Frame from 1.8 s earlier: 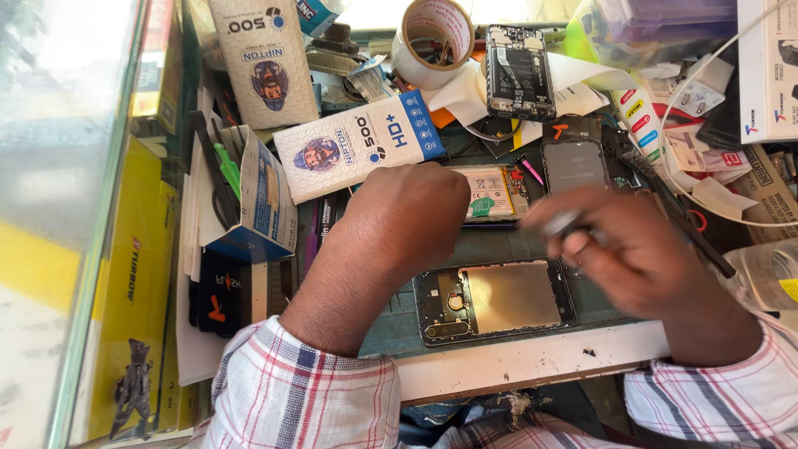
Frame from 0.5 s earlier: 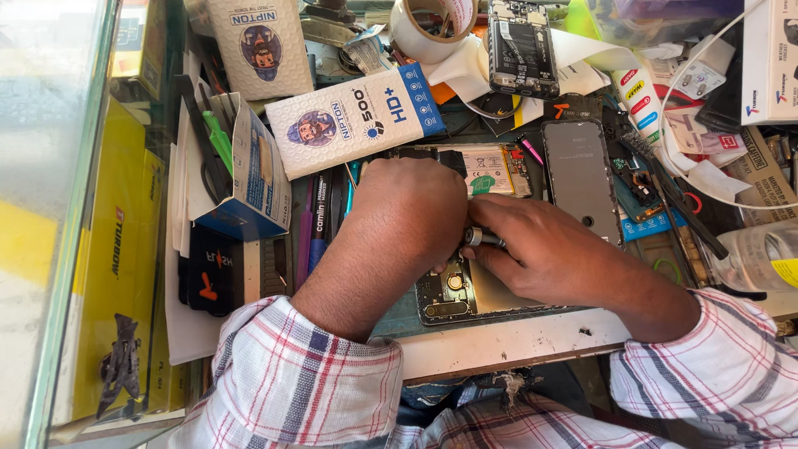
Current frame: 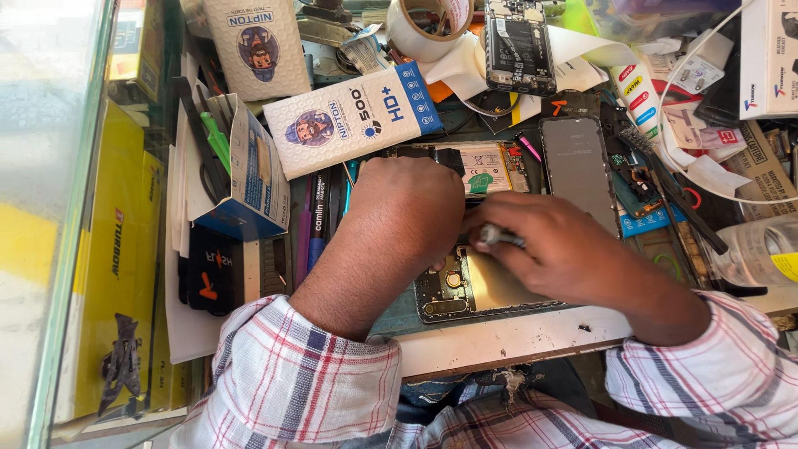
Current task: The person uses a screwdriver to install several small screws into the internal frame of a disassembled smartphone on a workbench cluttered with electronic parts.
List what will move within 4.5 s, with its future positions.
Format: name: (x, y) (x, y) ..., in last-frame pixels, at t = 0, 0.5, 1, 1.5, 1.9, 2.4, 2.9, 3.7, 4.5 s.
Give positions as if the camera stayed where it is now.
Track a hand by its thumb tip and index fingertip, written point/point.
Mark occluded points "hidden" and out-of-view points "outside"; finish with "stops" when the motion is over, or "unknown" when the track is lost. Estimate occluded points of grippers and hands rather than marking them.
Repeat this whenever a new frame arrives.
grey precision screwdriver: (496, 236) (583, 253) (579, 255) (637, 242) (655, 214) (685, 225) (564, 262) (536, 275) (531, 282)
opened smartphone with gold panel: (489, 282) (490, 277) (515, 273) (523, 268) (533, 260) (526, 260) (502, 262) stops
left hand: (432, 250)/(430, 222) (426, 232)/(430, 221) (486, 316)/(492, 245) (482, 309)/(488, 247) (501, 295)/(494, 250) (500, 283)/(500, 233) (456, 270)/(451, 227) stops
right hand: (483, 250)/(469, 234) (547, 302)/(536, 224) (552, 321)/(540, 227) (622, 257)/(601, 227) (648, 237)/(645, 214) (699, 219)/(670, 213) (550, 284)/(598, 213) (514, 296)/(549, 237) (520, 295)/(543, 250)

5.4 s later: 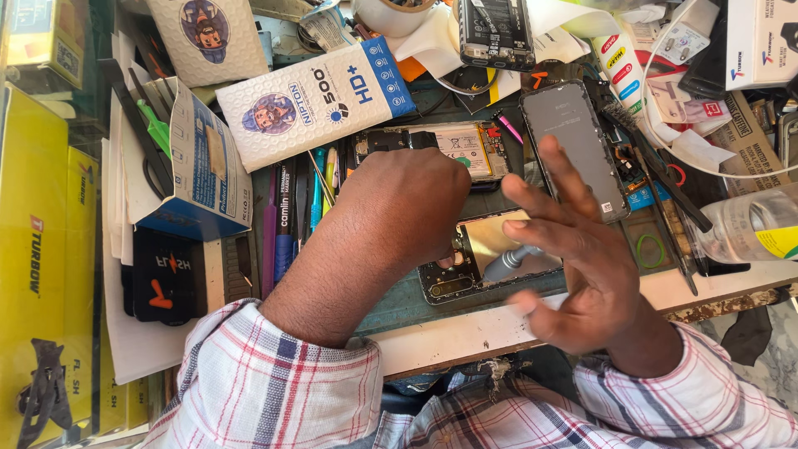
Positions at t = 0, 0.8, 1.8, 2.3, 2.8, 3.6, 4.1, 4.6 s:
grey precision screwdriver: (514, 261) (517, 273) (516, 269) (516, 273) (519, 270) (592, 233) (677, 215) (670, 220)
right hand: (514, 276)/(513, 228) (520, 273)/(511, 240) (524, 288)/(515, 242) (519, 279)/(513, 255) (505, 310)/(526, 242) (585, 248)/(626, 175) (657, 216)/(673, 200) (638, 227)/(664, 208)

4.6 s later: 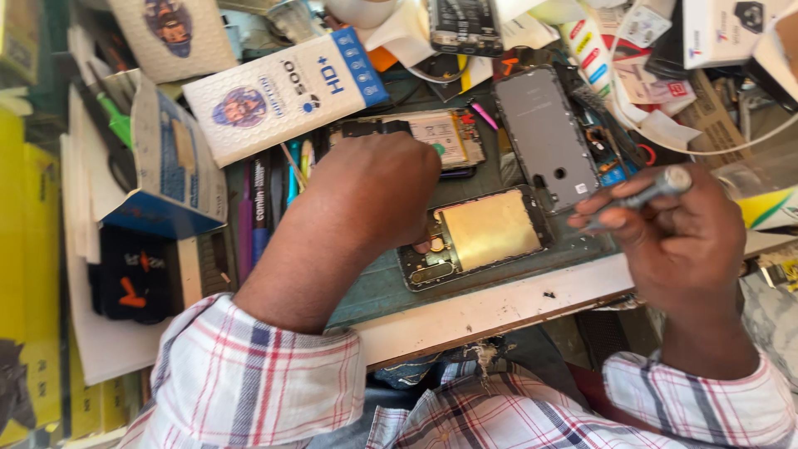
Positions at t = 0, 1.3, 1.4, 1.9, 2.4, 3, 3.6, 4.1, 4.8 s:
grey precision screwdriver: (633, 200) (468, 268) (468, 268) (464, 266) (468, 268) (467, 264) (473, 275) (470, 271) (470, 267)
right hand: (604, 208)/(627, 188) (450, 294)/(472, 234) (448, 295)/(466, 241) (460, 274)/(457, 231) (470, 264)/(461, 235) (476, 281)/(464, 234) (487, 265)/(464, 249) (478, 272)/(470, 241) (488, 262)/(473, 237)

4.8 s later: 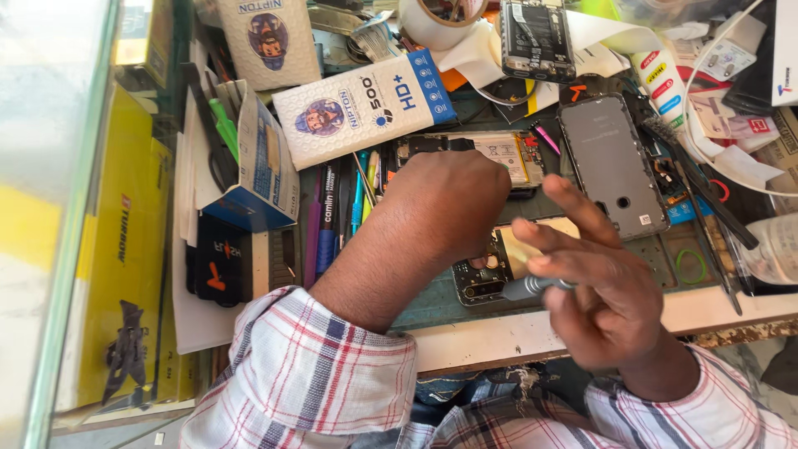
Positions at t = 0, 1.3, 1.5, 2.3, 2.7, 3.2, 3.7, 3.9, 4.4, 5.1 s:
grey precision screwdriver: (530, 286) (564, 268) (643, 243) (717, 233) (550, 245) (520, 254) (517, 259) (518, 258) stops
left hand: (474, 264)/(478, 212) (473, 256)/(478, 209) (472, 254)/(472, 211) (471, 251)/(466, 212) (461, 249)/(462, 206) (462, 243)/(460, 208) (464, 235)/(462, 203) (463, 234)/(463, 202) (463, 214)/(460, 196) (460, 236)/(467, 193)
right hand: (547, 282)/(538, 256) (553, 291)/(601, 206) (623, 262)/(663, 203) (696, 228)/(719, 215) (525, 263)/(557, 201) (495, 276)/(515, 227) (490, 279)/(518, 232) (491, 280)/(521, 231) (503, 278)/(501, 236) (511, 269)/(508, 226)

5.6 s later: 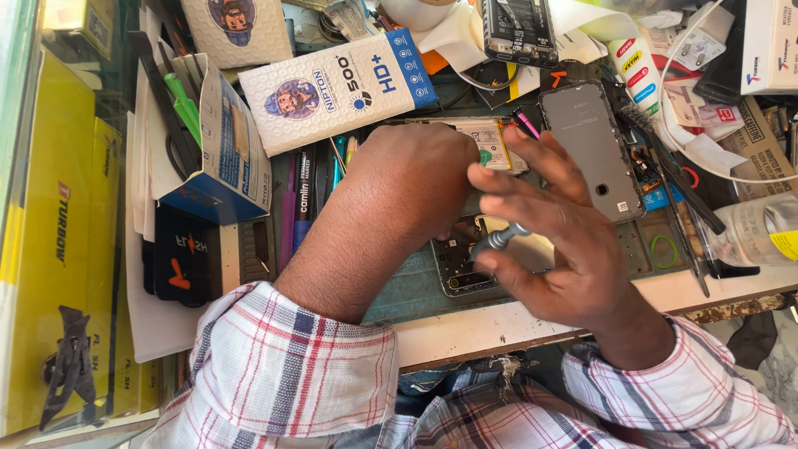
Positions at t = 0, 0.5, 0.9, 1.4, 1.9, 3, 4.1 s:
grey precision screwdriver: (497, 239) (500, 240) (500, 244) (500, 241) (500, 243) (499, 243) (516, 235)
left hand: (444, 221)/(455, 177) (446, 217)/(453, 179) (449, 204)/(452, 177) (445, 217)/(450, 181) (440, 220)/(449, 184) (437, 229)/(446, 186) (428, 224)/(436, 174)
right hand: (491, 262)/(488, 207) (495, 252)/(496, 210) (511, 247)/(499, 210) (504, 244)/(498, 214) (503, 244)/(499, 214) (490, 260)/(500, 218) (509, 256)/(533, 181)

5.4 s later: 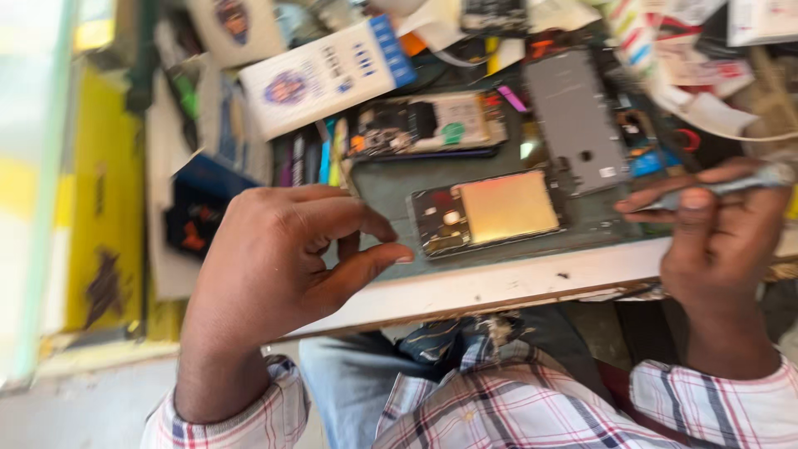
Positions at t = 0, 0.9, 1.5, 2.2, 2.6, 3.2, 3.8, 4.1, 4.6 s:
grey precision screwdriver: (711, 190) (620, 169) (443, 197) (431, 203) (436, 194) (436, 187) (437, 197) stops
left hand: (400, 254)/(376, 241) (422, 287)/(402, 257) (454, 260)/(403, 191) (445, 259)/(395, 214) (448, 257)/(402, 190) stops
right hand: (690, 189)/(704, 181) (567, 185)/(626, 131) (428, 225)/(425, 164) (426, 230)/(397, 188) (445, 206)/(405, 163) (439, 220)/(405, 164) (460, 196)/(405, 163) (451, 207)/(404, 171) (454, 206)/(409, 176)

